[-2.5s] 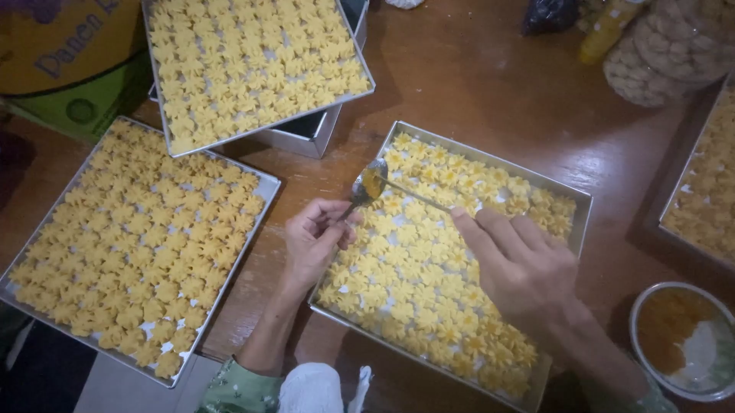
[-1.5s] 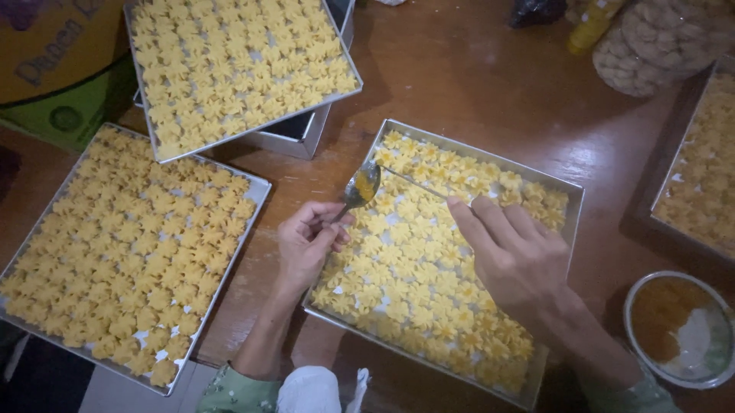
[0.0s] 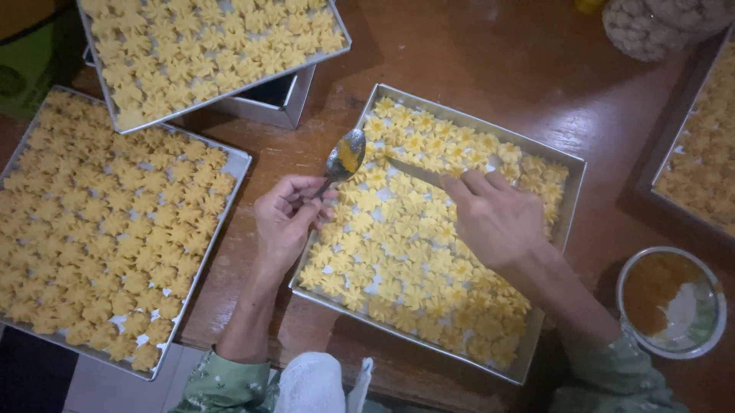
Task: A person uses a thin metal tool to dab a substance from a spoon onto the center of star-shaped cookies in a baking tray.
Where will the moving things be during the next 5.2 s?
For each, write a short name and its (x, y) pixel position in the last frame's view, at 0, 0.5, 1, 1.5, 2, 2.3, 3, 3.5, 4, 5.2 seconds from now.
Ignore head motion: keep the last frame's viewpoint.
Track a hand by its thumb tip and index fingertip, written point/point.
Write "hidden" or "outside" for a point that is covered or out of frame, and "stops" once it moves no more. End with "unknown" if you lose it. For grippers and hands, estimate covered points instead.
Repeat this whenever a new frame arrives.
metal spoon: (338, 166) (337, 165) (335, 165) (337, 164) (337, 164) (338, 165) (340, 166) (331, 165) (323, 158) (326, 160)
thin metal knife: (431, 178) (437, 178) (433, 180) (419, 184) (417, 183) (421, 173) (427, 167) (432, 171) (408, 189) (406, 195)
left hand: (317, 201)/(321, 181) (317, 200)/(321, 178) (318, 196)/(322, 177) (318, 199)/(323, 180) (318, 201)/(324, 180) (318, 200)/(323, 180) (320, 201)/(326, 182) (315, 198)/(317, 177) stops
right hand: (463, 204)/(444, 179) (471, 205)/(455, 179) (479, 213)/(460, 191) (470, 214)/(448, 195) (468, 219)/(445, 193) (472, 214)/(451, 187) (477, 208)/(456, 180) (479, 204)/(459, 181) (446, 207)/(427, 190) (442, 212)/(421, 195)

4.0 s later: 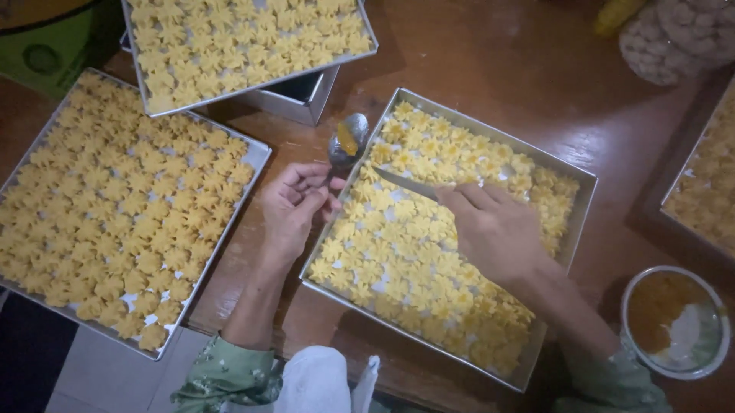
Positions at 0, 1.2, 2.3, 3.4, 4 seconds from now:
metal spoon: (342, 154) (345, 156) (364, 166) stops
thin metal knife: (423, 190) (420, 196) (461, 201) (456, 196) (452, 195)
left hand: (323, 188)/(326, 167) (327, 190)/(331, 170) (341, 199)/(347, 178) (346, 195)/(352, 184) (346, 196)/(351, 183)
right hand: (458, 210)/(441, 193) (454, 215)/(434, 198) (508, 221)/(487, 210) (491, 213)/(476, 205) (492, 216)/(474, 204)

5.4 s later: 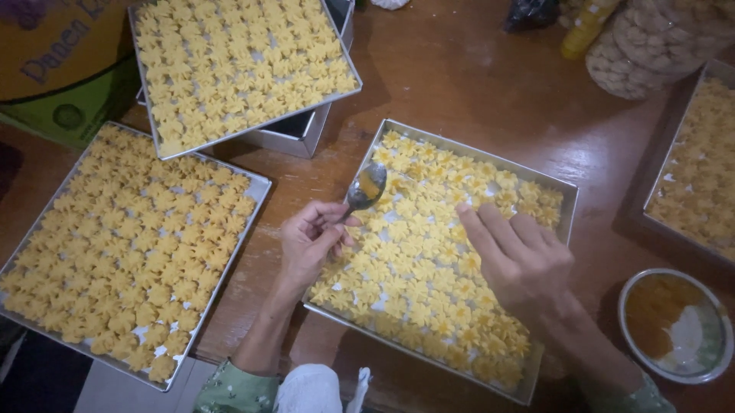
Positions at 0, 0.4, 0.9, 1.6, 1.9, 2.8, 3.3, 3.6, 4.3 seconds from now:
thin metal knife: (443, 203) (456, 201) (452, 214) (449, 222) (448, 225) (458, 225) (454, 205) (437, 206) (436, 204)
right hand: (490, 234)/(471, 213) (502, 230)/(480, 211) (489, 229)/(473, 215) (484, 237)/(465, 220) (482, 242)/(462, 226) (492, 236)/(476, 225) (515, 220)/(475, 206) (494, 228)/(457, 212) (474, 227)/(457, 214)

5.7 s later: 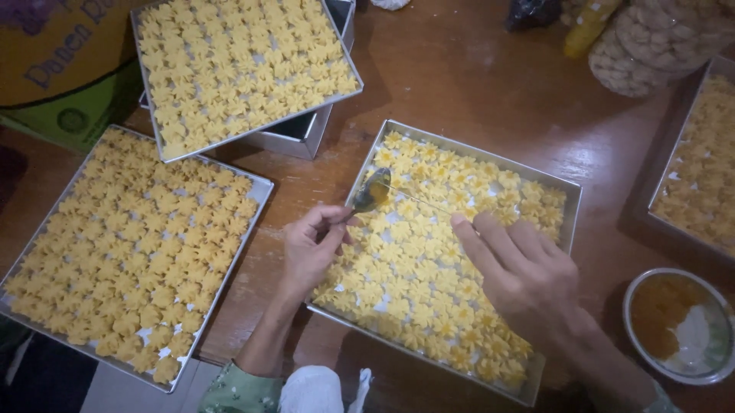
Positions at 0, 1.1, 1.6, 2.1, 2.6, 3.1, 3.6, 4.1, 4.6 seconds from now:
thin metal knife: (440, 210) (442, 208) (447, 206) (463, 203) (459, 211) (453, 204) (450, 202) (457, 197) (460, 209)
right hand: (489, 230)/(462, 218) (487, 230)/(461, 215) (479, 229)/(468, 213) (534, 237)/(485, 208) (509, 238)/(477, 213) (494, 224)/(472, 209) (490, 224)/(468, 212) (504, 225)/(475, 206) (522, 226)/(480, 209)

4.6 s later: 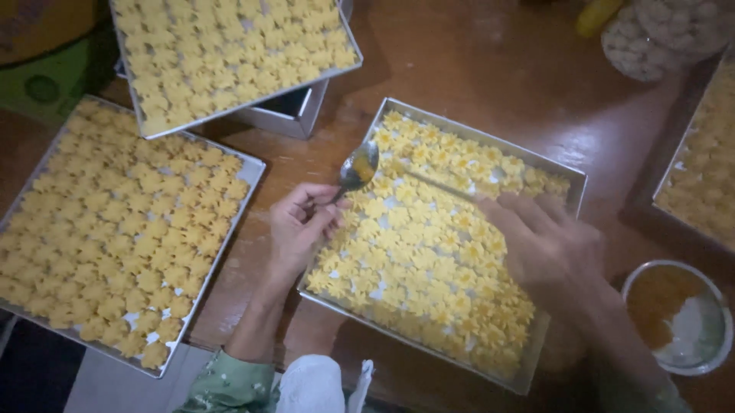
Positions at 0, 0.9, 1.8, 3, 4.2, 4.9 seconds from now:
thin metal knife: (463, 195) (438, 203) (436, 198) (436, 193) (454, 178) (444, 190)
right hand: (526, 214)/(484, 195) (485, 217)/(460, 211) (487, 227)/(462, 211) (488, 232)/(464, 207) (498, 222)/(481, 198) (494, 226)/(468, 205)

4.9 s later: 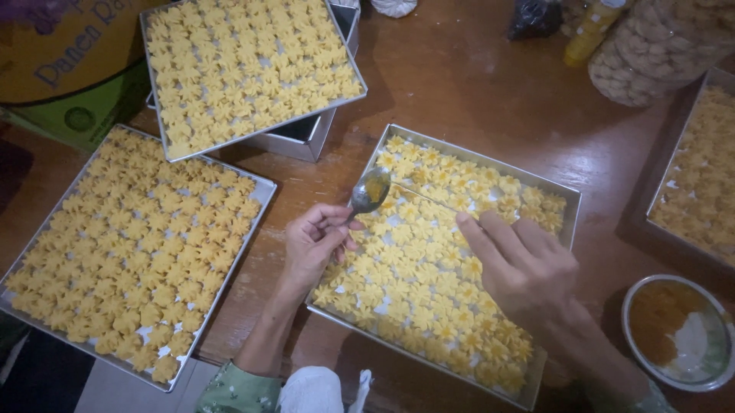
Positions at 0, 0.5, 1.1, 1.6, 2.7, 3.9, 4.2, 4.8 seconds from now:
thin metal knife: (444, 206) (449, 208) (443, 214) (444, 206) (448, 204) (487, 219) stops
right hand: (492, 240)/(467, 220) (494, 243)/(474, 220) (490, 246)/(469, 228) (494, 242)/(470, 222) (496, 239)/(472, 218) (528, 248)/(509, 235) (529, 249)/(509, 232) (526, 243)/(505, 226)

